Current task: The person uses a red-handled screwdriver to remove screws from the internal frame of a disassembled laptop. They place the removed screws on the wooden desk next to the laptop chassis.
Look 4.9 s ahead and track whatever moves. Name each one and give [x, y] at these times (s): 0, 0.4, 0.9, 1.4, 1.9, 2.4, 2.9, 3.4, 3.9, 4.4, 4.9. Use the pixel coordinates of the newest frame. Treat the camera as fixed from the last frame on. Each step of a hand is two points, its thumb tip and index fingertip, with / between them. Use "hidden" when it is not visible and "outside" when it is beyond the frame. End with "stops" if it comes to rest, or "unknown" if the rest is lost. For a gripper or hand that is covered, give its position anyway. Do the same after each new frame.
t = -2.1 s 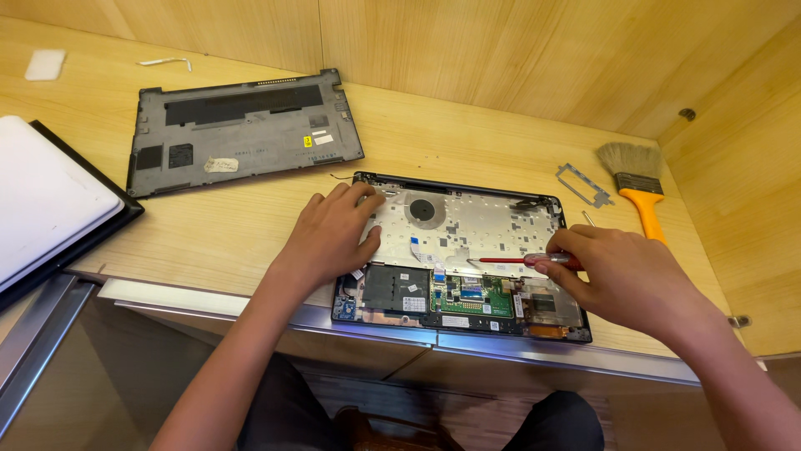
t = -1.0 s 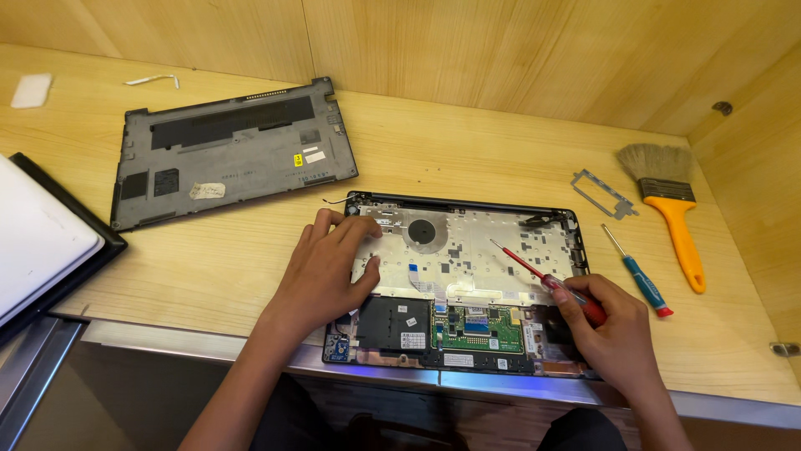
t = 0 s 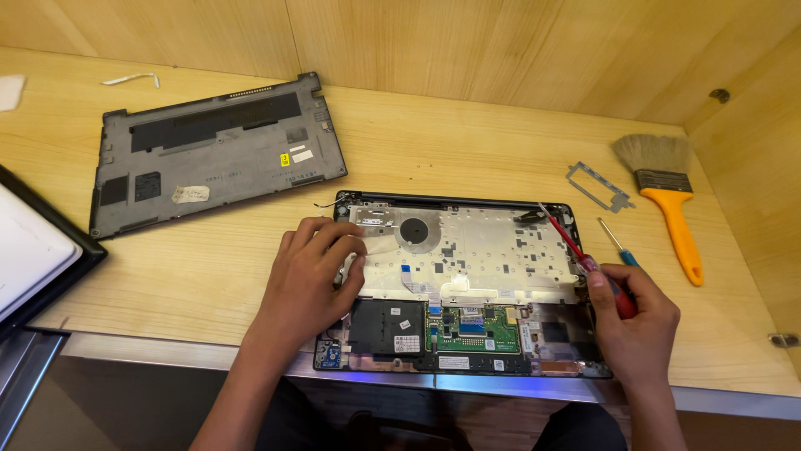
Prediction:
red-handled screwdriver: [588, 263] [599, 262] [602, 263] [604, 262] [604, 263] [604, 264] [601, 266] [590, 268] [603, 262] [628, 261] [635, 276]
left hand: [360, 259]/[359, 257] [361, 267]/[363, 268] [362, 263]/[369, 255] [354, 260]/[351, 217] [356, 261]/[356, 229] [393, 308]/[399, 220] [395, 302]/[416, 226] [393, 298]/[413, 227] [391, 297]/[413, 226] [396, 286]/[413, 228] [397, 277]/[406, 226]
right hand: [595, 276]/[594, 276] [610, 275]/[601, 275] [613, 277]/[601, 278] [616, 274]/[603, 275] [613, 274]/[604, 273] [612, 273]/[605, 281] [609, 278]/[602, 284] [596, 277]/[592, 280] [614, 274]/[603, 277] [638, 273]/[619, 274] [643, 286]/[626, 285]

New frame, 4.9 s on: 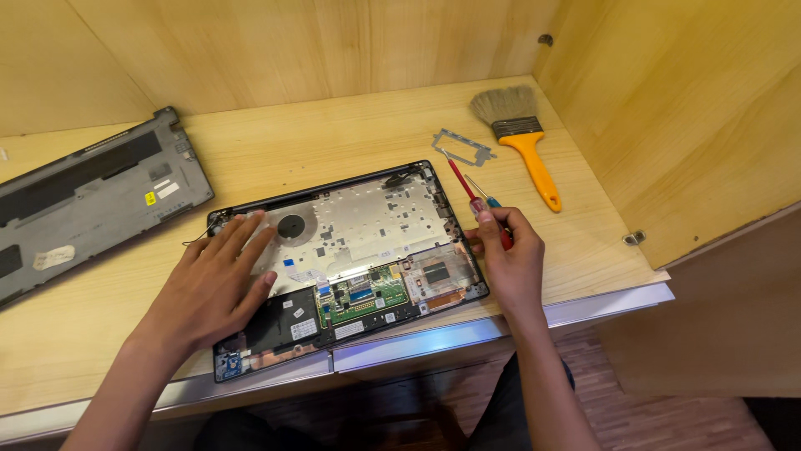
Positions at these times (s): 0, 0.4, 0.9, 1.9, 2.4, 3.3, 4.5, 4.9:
red-handled screwdriver: [478, 207] [474, 207] [474, 207] [471, 209] [473, 207] [473, 196] [467, 193] [462, 195]
left hand: [273, 277]/[273, 228] [217, 217]/[217, 202] [283, 183]/[281, 182] [266, 176]/[268, 178] [229, 186]/[230, 192] [255, 206]/[250, 202] [255, 211]/[247, 212] [247, 183]/[245, 188]
right hand: [484, 213]/[476, 217] [480, 217]/[474, 221] [480, 215]/[474, 220] [479, 219]/[472, 223] [482, 217]/[475, 219] [481, 206]/[473, 210] [472, 202]/[468, 204] [471, 204]/[467, 207]

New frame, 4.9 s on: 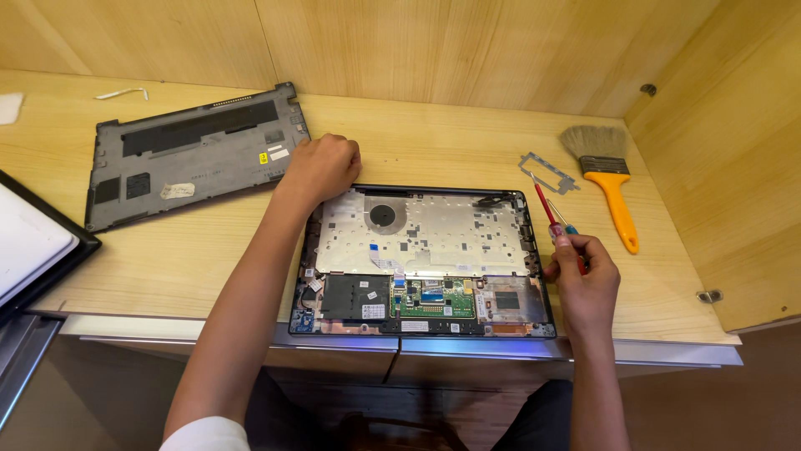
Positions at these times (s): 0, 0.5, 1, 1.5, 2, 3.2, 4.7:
red-handled screwdriver: [557, 229] [487, 255] [434, 241] [425, 240] [394, 251] [378, 257] [390, 248]
left hand: [352, 164]/[348, 168] [367, 185]/[364, 175] [385, 267]/[387, 259] [383, 267]/[387, 261] [382, 263]/[388, 252] [380, 263]/[386, 262] [362, 203]/[362, 203]
right hand: [564, 240]/[557, 242] [488, 261]/[497, 261] [426, 252]/[450, 241] [421, 251]/[446, 243] [425, 239]/[443, 243] [396, 252]/[413, 260] [387, 275]/[421, 236]

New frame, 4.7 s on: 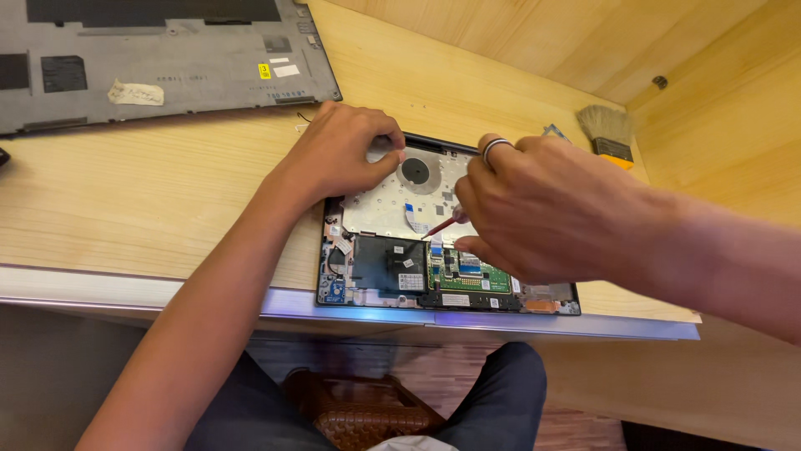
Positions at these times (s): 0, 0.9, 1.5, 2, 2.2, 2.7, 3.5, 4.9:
red-handled screwdriver: [458, 217] hidden hidden [468, 212] [533, 214] [584, 302] [574, 344] [592, 293]
left hand: [401, 155]/[397, 154] [402, 156]/[396, 156] [402, 158]/[396, 155] [421, 199]/[424, 190] [403, 245]/[402, 251] [396, 241]/[391, 247] [382, 81]/[392, 100] [379, 144]/[384, 140]
right hand: [452, 248]/[498, 207] [433, 234]/[507, 233] [498, 206]/[455, 215] [471, 208]/[527, 202] [535, 218]/[592, 223] [596, 312]/[603, 314] [583, 353]/[574, 356] [602, 314]/[596, 284]

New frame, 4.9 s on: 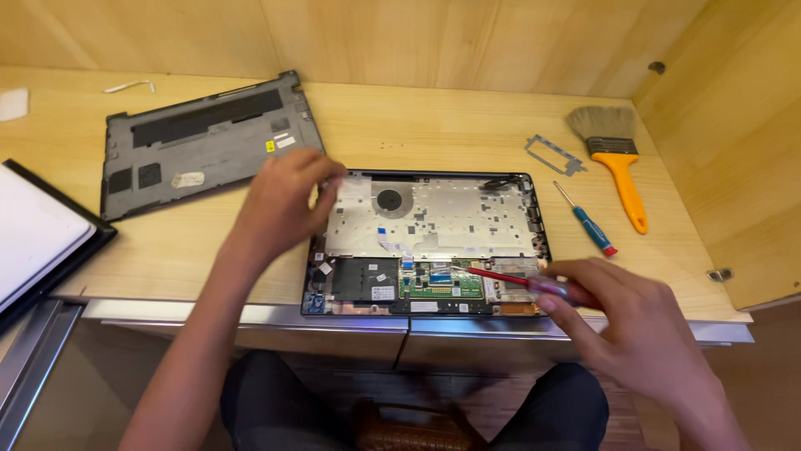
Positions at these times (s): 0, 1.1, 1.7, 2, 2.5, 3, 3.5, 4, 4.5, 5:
red-handled screwdriver: [536, 284] [386, 230] [364, 236] [360, 241] [355, 235] [351, 229] [342, 214] [341, 210] [343, 212] [348, 211]
left hand: [335, 184]/[340, 180] [338, 279]/[353, 261] [340, 278]/[351, 261] [341, 273]/[351, 256] [333, 261]/[342, 250] [361, 240]/[368, 237] [373, 231]/[348, 219] [366, 227]/[363, 212] [351, 229]/[369, 192] [357, 244]/[353, 221]
right hand: [543, 302]/[542, 276] [382, 228]/[414, 224] [385, 224]/[407, 224] [379, 218]/[380, 226] [296, 245]/[316, 243] [349, 223]/[348, 204] [333, 214]/[347, 192] [346, 206]/[335, 194] [360, 205]/[315, 195] [344, 197]/[339, 182]

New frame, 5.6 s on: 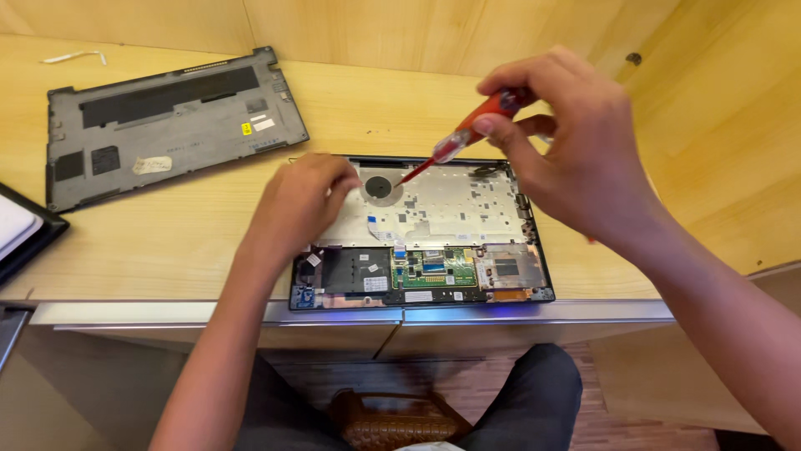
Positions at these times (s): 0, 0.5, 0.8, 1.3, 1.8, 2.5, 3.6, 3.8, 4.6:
red-handled screwdriver: [456, 142] [558, 174] [479, 149] [365, 218] [366, 204] [346, 207] [284, 194] [273, 192] [287, 178]
left hand: [358, 181]/[349, 188] [355, 131]/[347, 129] [327, 109]/[328, 108] [293, 261]/[301, 238] [291, 262]/[305, 250] [290, 263]/[305, 252] [288, 256]/[293, 242] [278, 251]/[279, 255] [315, 211]/[292, 202]
right hand: [481, 117]/[483, 93] [599, 166]/[608, 152] [515, 172]/[509, 161] [380, 223]/[386, 210] [362, 215]/[385, 210] [353, 215]/[383, 215] [277, 237]/[294, 240] [260, 253]/[277, 248] [258, 200]/[315, 171]

